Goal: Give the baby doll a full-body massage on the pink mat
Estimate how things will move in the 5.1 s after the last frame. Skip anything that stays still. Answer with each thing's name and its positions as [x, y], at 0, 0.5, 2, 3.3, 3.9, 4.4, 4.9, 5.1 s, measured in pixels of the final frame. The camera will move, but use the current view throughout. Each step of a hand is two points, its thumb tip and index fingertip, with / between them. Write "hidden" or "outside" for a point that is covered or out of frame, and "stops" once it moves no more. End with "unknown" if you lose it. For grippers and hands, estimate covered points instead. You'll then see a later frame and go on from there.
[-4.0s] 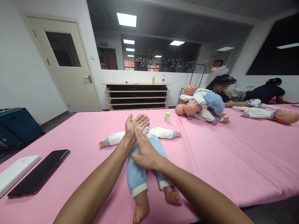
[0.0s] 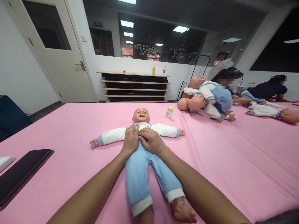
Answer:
left hand: [137, 127]/[142, 126] [139, 131]/[141, 126] [139, 130]/[142, 126] [142, 135]/[145, 130] [141, 129]/[144, 126] [138, 131]/[141, 128] [145, 135]/[151, 134] [144, 132]/[149, 129]
right hand: [141, 137]/[137, 136] [141, 134]/[141, 127] [140, 136]/[140, 127] [143, 135]/[144, 127] [143, 135]/[144, 124] [140, 136]/[137, 132] [145, 135]/[146, 126] [145, 135]/[145, 126]

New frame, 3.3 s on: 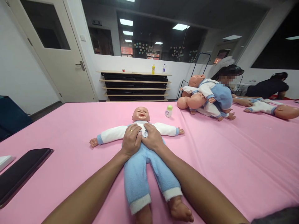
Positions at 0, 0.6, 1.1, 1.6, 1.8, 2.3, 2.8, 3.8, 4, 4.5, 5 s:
left hand: [141, 133]/[144, 129] [139, 128]/[143, 125] [137, 130]/[139, 127] [144, 134]/[150, 133] [143, 131]/[148, 128] [136, 129]/[138, 123] [143, 136]/[146, 133] [137, 130]/[138, 124] [139, 132]/[142, 127] [142, 133]/[148, 133] [136, 128]/[140, 126]
right hand: [141, 134]/[142, 126] [141, 133]/[143, 123] [139, 135]/[136, 131] [144, 134]/[145, 125] [143, 134]/[143, 125] [139, 137]/[135, 135] [142, 134]/[142, 126] [139, 136]/[135, 132] [140, 135]/[138, 127] [142, 133]/[146, 123] [139, 136]/[136, 132]

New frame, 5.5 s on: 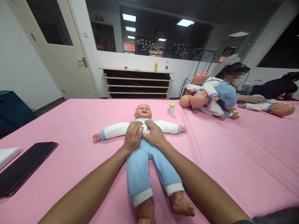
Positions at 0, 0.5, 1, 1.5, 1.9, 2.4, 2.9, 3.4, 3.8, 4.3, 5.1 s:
left hand: [142, 129]/[145, 124] [144, 128]/[150, 128] [139, 126]/[141, 121] [147, 133]/[151, 133] [144, 127]/[150, 126] [138, 126]/[140, 125] [145, 132]/[149, 132] [145, 128]/[150, 127] [138, 125]/[140, 124] [146, 132]/[149, 131] [143, 126]/[146, 125]
right hand: [142, 131]/[143, 123] [143, 131]/[146, 119] [141, 134]/[136, 131] [145, 131]/[146, 122] [144, 131]/[146, 119] [141, 134]/[136, 132] [144, 131]/[146, 123] [146, 130]/[150, 120] [141, 133]/[138, 131] [145, 132]/[143, 123] [144, 130]/[146, 124]

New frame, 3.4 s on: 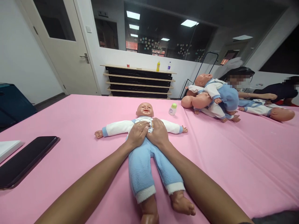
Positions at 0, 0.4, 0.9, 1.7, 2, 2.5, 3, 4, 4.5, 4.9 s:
left hand: [147, 127]/[152, 126] [141, 123]/[142, 122] [148, 131]/[151, 130] [145, 125]/[148, 124] [142, 125]/[143, 124] [147, 130]/[149, 130] [147, 127]/[151, 126] [147, 129]/[152, 128] [145, 125]/[149, 124] [142, 125]/[144, 122]
right hand: [148, 128]/[152, 119] [144, 132]/[140, 130] [147, 131]/[146, 121] [147, 129]/[148, 123] [145, 131]/[141, 129] [146, 130]/[145, 123] [148, 129]/[149, 121] [145, 130]/[147, 121] [146, 130]/[148, 119] [144, 132]/[140, 129]

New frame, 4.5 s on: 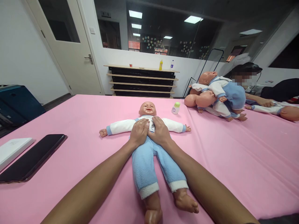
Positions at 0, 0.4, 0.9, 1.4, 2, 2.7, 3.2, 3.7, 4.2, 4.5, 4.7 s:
left hand: [148, 124]/[152, 122] [145, 124]/[147, 121] [151, 129]/[154, 129] [145, 123]/[148, 122] [151, 129]/[155, 128] [142, 121]/[146, 121] [149, 128]/[154, 127] [144, 122]/[148, 120] [146, 125]/[149, 120] [150, 128]/[154, 126] [149, 126]/[155, 125]
right hand: [149, 129]/[151, 118] [147, 131]/[143, 128] [149, 129]/[152, 119] [148, 128]/[151, 120] [148, 131]/[149, 119] [146, 132]/[143, 126] [147, 128]/[152, 118] [148, 129]/[147, 123] [147, 128]/[149, 120] [149, 127]/[154, 119] [149, 128]/[153, 117]

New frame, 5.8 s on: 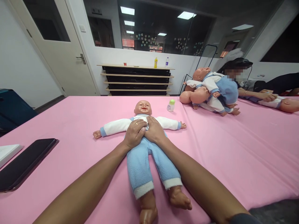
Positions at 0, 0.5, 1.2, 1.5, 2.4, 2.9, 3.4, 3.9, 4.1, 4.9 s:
left hand: [145, 128]/[149, 125] [144, 124]/[148, 121] [142, 126]/[145, 124] [144, 127]/[149, 126] [140, 125]/[142, 121] [146, 128]/[152, 126] [139, 122]/[141, 118] [143, 127]/[146, 123] [145, 128]/[150, 127] [141, 126]/[144, 120]
right hand: [142, 128]/[146, 117] [143, 128]/[145, 117] [142, 129]/[143, 118] [143, 127]/[149, 116] [141, 129]/[140, 121] [144, 128]/[148, 117] [141, 130]/[140, 121] [142, 129]/[144, 118] [144, 128]/[150, 116] [141, 130]/[138, 122]

